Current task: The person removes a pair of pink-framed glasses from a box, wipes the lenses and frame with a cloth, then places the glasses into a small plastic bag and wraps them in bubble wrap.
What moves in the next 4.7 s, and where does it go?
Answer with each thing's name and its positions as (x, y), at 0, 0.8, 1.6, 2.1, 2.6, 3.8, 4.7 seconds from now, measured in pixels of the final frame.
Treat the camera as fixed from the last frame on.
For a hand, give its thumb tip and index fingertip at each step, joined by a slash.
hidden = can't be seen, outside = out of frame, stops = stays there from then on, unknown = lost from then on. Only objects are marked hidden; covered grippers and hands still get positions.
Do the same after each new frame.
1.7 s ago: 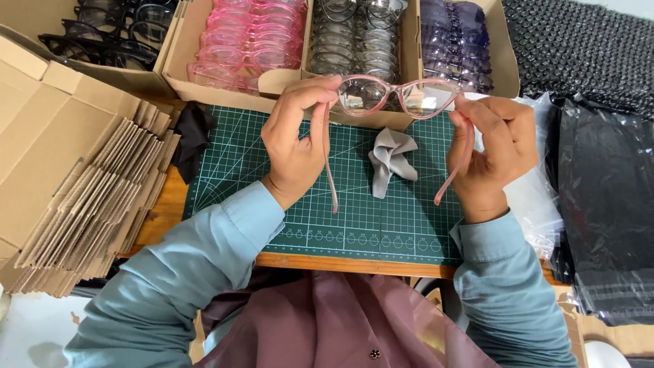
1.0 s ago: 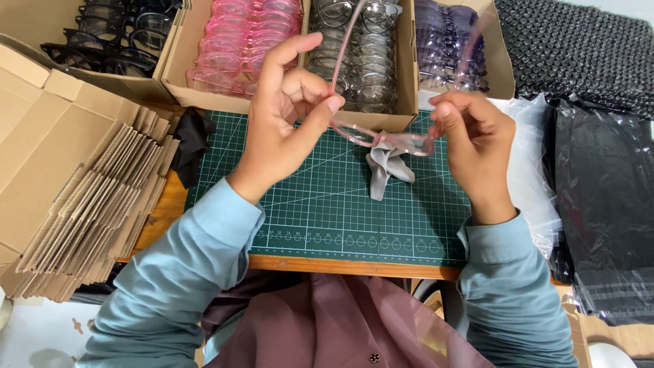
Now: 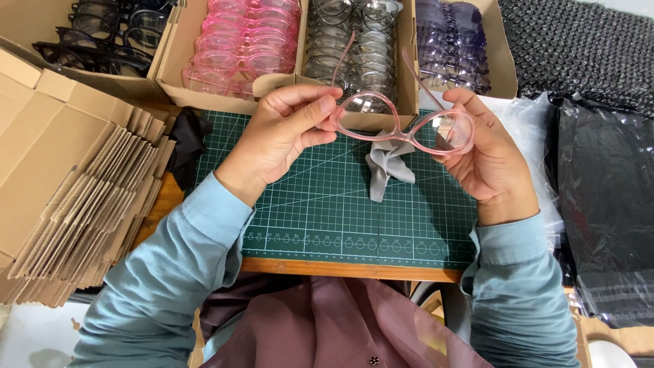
pink-framed glasses: (403, 131) (409, 130) (388, 117) (391, 164) (398, 152) (385, 150) (486, 168)
left hand: (328, 104)/(339, 92) (392, 160)/(389, 139) (334, 102)/(332, 85) (345, 113)/(345, 98) (344, 116)/(346, 84) (351, 133)/(368, 100) (396, 134)/(405, 113)
right hand: (457, 110)/(446, 99) (413, 171)/(429, 144) (480, 128)/(466, 127) (470, 105)/(483, 99) (463, 102)/(458, 88) (383, 151)/(393, 138) (491, 175)/(503, 170)

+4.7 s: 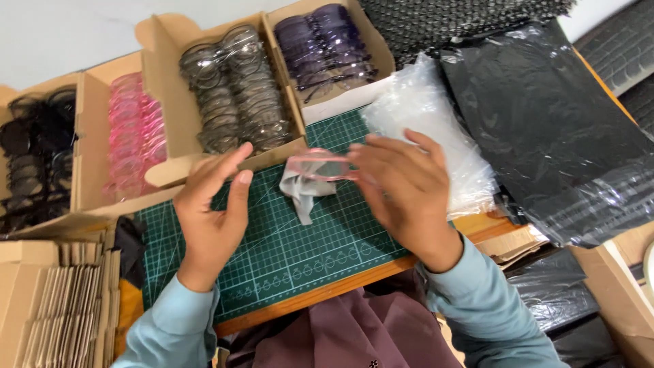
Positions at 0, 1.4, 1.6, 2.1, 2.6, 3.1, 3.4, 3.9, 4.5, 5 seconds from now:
pink-framed glasses: (342, 167) (363, 118) (241, 87) (294, 108) (287, 136) (278, 152) (269, 171) (272, 153) (247, 213) (255, 199)
small clear plastic bag: hidden (299, 214) (241, 189) (234, 196) (221, 213) (208, 231) (236, 202) (231, 230) (246, 211) (254, 199)
left hand: (252, 174)/(253, 152) (293, 159)/(300, 116) (224, 147)/(233, 133) (230, 173)/(233, 161) (241, 184)/(224, 177) (236, 187)/(223, 179) (261, 194)/(255, 185) (236, 185)/(255, 177) (236, 159)/(246, 156) (223, 157)/(239, 151)
right hand: (353, 169)/(355, 162) (360, 154)/(394, 99) (257, 109)/(255, 70) (305, 112)/(303, 74) (293, 145)/(285, 101) (291, 155)/(274, 113) (279, 176)/(255, 128) (289, 108)/(293, 103) (255, 176)/(250, 155) (266, 145)/(272, 136)

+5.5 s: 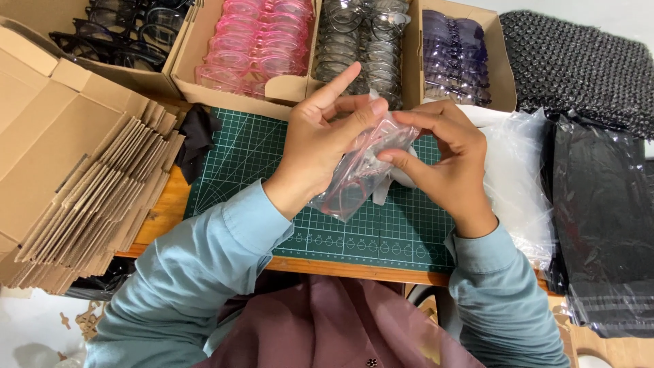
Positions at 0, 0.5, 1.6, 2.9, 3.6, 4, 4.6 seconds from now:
pink-framed glasses: (364, 164) (385, 168) (525, 171) (372, 188) (358, 238) (356, 249) (351, 253)
small clear plastic bag: (364, 164) (385, 168) (523, 170) (368, 189) (357, 237) (354, 249) (353, 254)
black bubble wrap sheet: hidden hidden outside (363, 141) (363, 141) (351, 158) (348, 159)
left hand: (377, 108)/(359, 65) (411, 138)/(388, 77) (547, 87)/(541, 81) (306, 220)/(309, 194) (313, 284)/(321, 226) (298, 263)/(325, 233) (296, 258)/(319, 236)
right hand: (381, 155)/(396, 116) (393, 163)/(396, 140) (560, 155)/(548, 164) (417, 161)/(409, 182) (396, 225)/(403, 247) (393, 239)/(406, 259) (382, 292)/(387, 240)

